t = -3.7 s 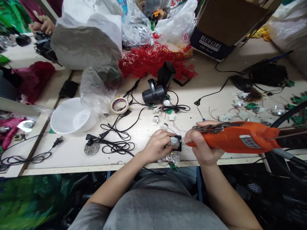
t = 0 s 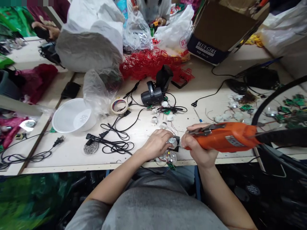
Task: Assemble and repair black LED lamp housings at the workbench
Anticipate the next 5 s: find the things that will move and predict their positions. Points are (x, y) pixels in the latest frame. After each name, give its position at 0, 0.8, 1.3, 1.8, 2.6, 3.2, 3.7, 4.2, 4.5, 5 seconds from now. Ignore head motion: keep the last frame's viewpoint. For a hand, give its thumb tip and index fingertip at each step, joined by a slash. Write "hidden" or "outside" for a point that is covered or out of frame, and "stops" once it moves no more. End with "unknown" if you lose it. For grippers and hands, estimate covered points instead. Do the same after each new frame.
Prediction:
orange electric screwdriver: hidden (211, 133) (212, 133) (206, 133) (208, 129) (195, 128) (188, 131) (182, 123) (177, 117) (172, 113)
round LED module with motor and wires: (173, 142) (172, 141) (171, 141) (172, 141) (166, 138) hidden hidden hidden hidden hidden
left hand: (172, 144)/(174, 138) (174, 146)/(175, 139) (171, 144)/(176, 139) (173, 143)/(174, 142) (169, 143)/(170, 133) (168, 143)/(169, 138) unknown

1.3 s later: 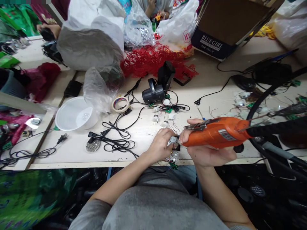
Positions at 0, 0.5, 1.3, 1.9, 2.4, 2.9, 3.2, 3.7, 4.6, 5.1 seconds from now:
orange electric screwdriver: (215, 134) (209, 133) (210, 130) (197, 127) (190, 130) (183, 122) (178, 116) (173, 112) (205, 124) (196, 118)
round LED module with motor and wires: (173, 141) (173, 140) (168, 137) hidden hidden hidden hidden hidden (168, 139) (168, 139)
left hand: (172, 143)/(177, 138) (174, 142)/(176, 141) (170, 142)/(171, 132) (169, 142)/(170, 137) unknown
right hand: (227, 143)/(194, 125) (229, 149)/(190, 129) (233, 144)/(185, 123) (209, 139)/(179, 122) (199, 139)/(172, 126) (200, 126)/(166, 125) (198, 114)/(160, 122) (197, 106)/(157, 115) (234, 128)/(182, 124) (222, 117)/(176, 127)

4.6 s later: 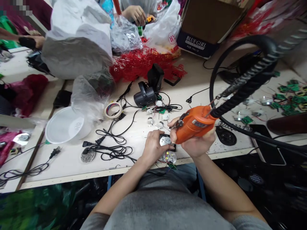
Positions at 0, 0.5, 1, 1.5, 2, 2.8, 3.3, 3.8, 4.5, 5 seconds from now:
orange electric screwdriver: (193, 124) (184, 116) (216, 141) (219, 146) (212, 125) (208, 123) (211, 127) (217, 122) (205, 84) (205, 84)
round LED module with motor and wires: (165, 141) (164, 141) (169, 142) (161, 135) (152, 138) (117, 137) (135, 126) (142, 123) stops
round LED module with motor and wires: (171, 157) (171, 157) (171, 157) (171, 157) (171, 157) (171, 157) (171, 157) (171, 157) (167, 141) (165, 143)
left hand: (171, 146)/(164, 135) (170, 145)/(163, 136) (166, 143)/(170, 139) (161, 137)/(159, 129) (151, 139)/(150, 132) (114, 130)/(120, 127) (134, 127)/(134, 122) (159, 160)/(162, 160) (165, 154)/(162, 154) (161, 144)/(163, 138)
right hand: (218, 126)/(173, 125) (207, 116)/(168, 129) (225, 151)/(182, 135) (232, 143)/(181, 133) (231, 127)/(192, 115) (226, 124)/(193, 113) (232, 128)/(196, 117) (213, 132)/(206, 125) (167, 141)/(167, 136) (165, 139)/(166, 140)

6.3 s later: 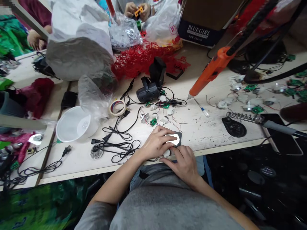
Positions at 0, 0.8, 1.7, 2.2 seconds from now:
round LED module with motor and wires: (174, 140) (172, 137) (168, 136) (169, 135)
left hand: (173, 143)/(178, 141) (169, 141)/(171, 134) (130, 138)/(129, 137) (95, 151)/(93, 154)
right hand: (164, 154)/(169, 149) (177, 136)/(173, 130) (169, 136)/(169, 135) (167, 137)/(171, 135)

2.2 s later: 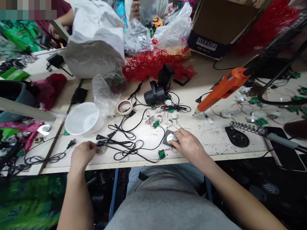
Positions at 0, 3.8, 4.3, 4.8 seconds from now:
orange electric screwdriver: (223, 88) hidden (196, 124) (204, 127)
left hand: (98, 147)/(97, 149) (172, 139)/(174, 131) (172, 141)/(174, 134) (174, 140)/(178, 134)

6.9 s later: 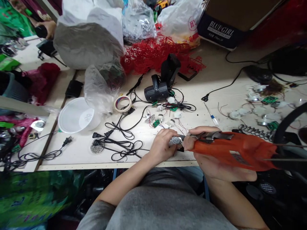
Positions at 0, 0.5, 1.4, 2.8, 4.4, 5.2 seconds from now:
orange electric screwdriver: (230, 149) (223, 141) (201, 132) (195, 124) hidden (224, 138)
left hand: (176, 143)/(181, 137) (180, 142)/(180, 139) (175, 142)/(175, 137) (177, 144)/(172, 134) (177, 148)/(181, 144) (176, 143)/(178, 136)
right hand: (236, 160)/(194, 133) (246, 155)/(197, 128) (220, 143)/(181, 128) (236, 124)/(172, 122) unknown

